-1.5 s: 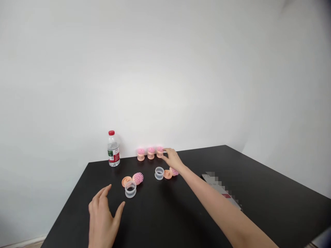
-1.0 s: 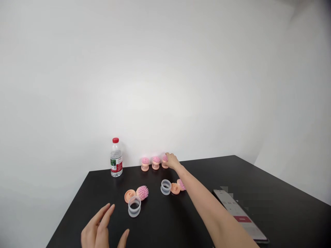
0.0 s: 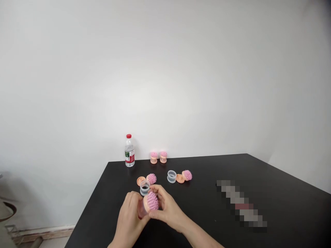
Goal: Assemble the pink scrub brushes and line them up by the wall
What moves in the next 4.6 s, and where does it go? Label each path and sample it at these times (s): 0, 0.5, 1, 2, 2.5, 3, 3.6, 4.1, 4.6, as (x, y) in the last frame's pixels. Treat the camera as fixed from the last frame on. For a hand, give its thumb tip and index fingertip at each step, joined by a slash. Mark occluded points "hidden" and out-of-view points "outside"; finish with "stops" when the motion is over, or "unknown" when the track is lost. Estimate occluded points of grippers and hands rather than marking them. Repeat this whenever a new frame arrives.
pink bristle brush head: (152, 201) (158, 213) (157, 211) (156, 239) (173, 202) (190, 193) (192, 198) stops
clear plastic brush body: (144, 206) (148, 215) (147, 214) (142, 235) (138, 244) (144, 224) (147, 215) (150, 213) (155, 214)
orange round brush cap: hidden hidden hidden hidden (138, 246) (145, 225) (149, 220) (158, 213) hidden
left hand: (148, 208)/(144, 207) (154, 219)/(147, 215) (152, 214)/(147, 216) unknown
right hand: (150, 216)/(148, 190) (155, 233)/(149, 204) (154, 228)/(150, 199) outside/(146, 239) (170, 217)/(168, 197) (192, 203)/(185, 187) (189, 205)/(183, 184) (151, 225)/(150, 209) (180, 226)/(171, 218)

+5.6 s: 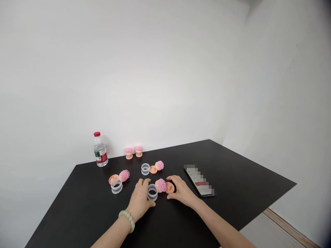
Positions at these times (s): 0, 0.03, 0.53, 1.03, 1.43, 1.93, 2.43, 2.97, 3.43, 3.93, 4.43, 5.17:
pink bristle brush head: (139, 149) (139, 149) (139, 149) (137, 149) (126, 173) (123, 211) (124, 219) (125, 215) (125, 217) (129, 214) (149, 184) (131, 203)
clear plastic brush body: (139, 153) (139, 153) (139, 153) (138, 155) (120, 181) (116, 200) (112, 225) (113, 223) (114, 224) (118, 233) (101, 213) (104, 211)
orange round brush cap: (139, 156) (139, 156) (139, 156) (138, 157) (118, 186) hidden hidden hidden hidden (111, 236) (107, 218) (112, 213)
left hand: (152, 204)/(152, 182) (151, 206)/(151, 182) (119, 220)/(122, 197) unknown
right hand: (170, 197)/(167, 182) (170, 196)/(167, 181) (145, 154)/(146, 150) (134, 150)/(137, 147) (120, 178)/(123, 164) (113, 228)/(116, 209) (114, 244)/(112, 216) (120, 239)/(117, 206) (122, 234)/(115, 213) (123, 231)/(122, 212) (142, 196)/(143, 179) (126, 220)/(124, 197)

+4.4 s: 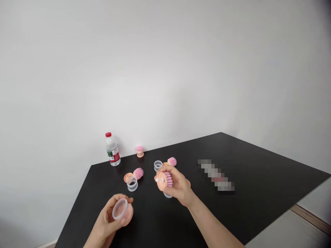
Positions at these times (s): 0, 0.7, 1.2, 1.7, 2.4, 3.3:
pink bristle brush head: (164, 180) (147, 199) (149, 193) (149, 193) (149, 193) hidden
clear plastic brush body: (121, 209) (123, 208) (129, 210) (125, 206) (116, 205) (124, 209)
orange round brush cap: (127, 214) (131, 210) (137, 211) (132, 205) (138, 199) (137, 212)
left hand: (126, 216)/(125, 198) (130, 208)/(126, 196) unknown
right hand: (161, 192)/(159, 176) (145, 216)/(141, 194) (129, 223)/(131, 208) (128, 221)/(129, 200) (139, 207)/(136, 197) (136, 222)/(137, 212)

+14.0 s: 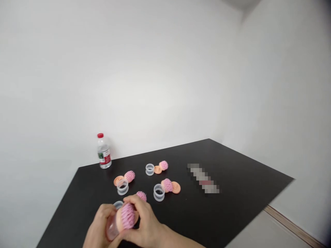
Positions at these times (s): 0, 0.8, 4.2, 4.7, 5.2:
pink bristle brush head: (126, 217) hidden hidden hidden outside
clear brush body with orange cap: (113, 227) hidden hidden hidden outside
right hand: (115, 245)/(123, 202) (229, 186)/(225, 189) unknown

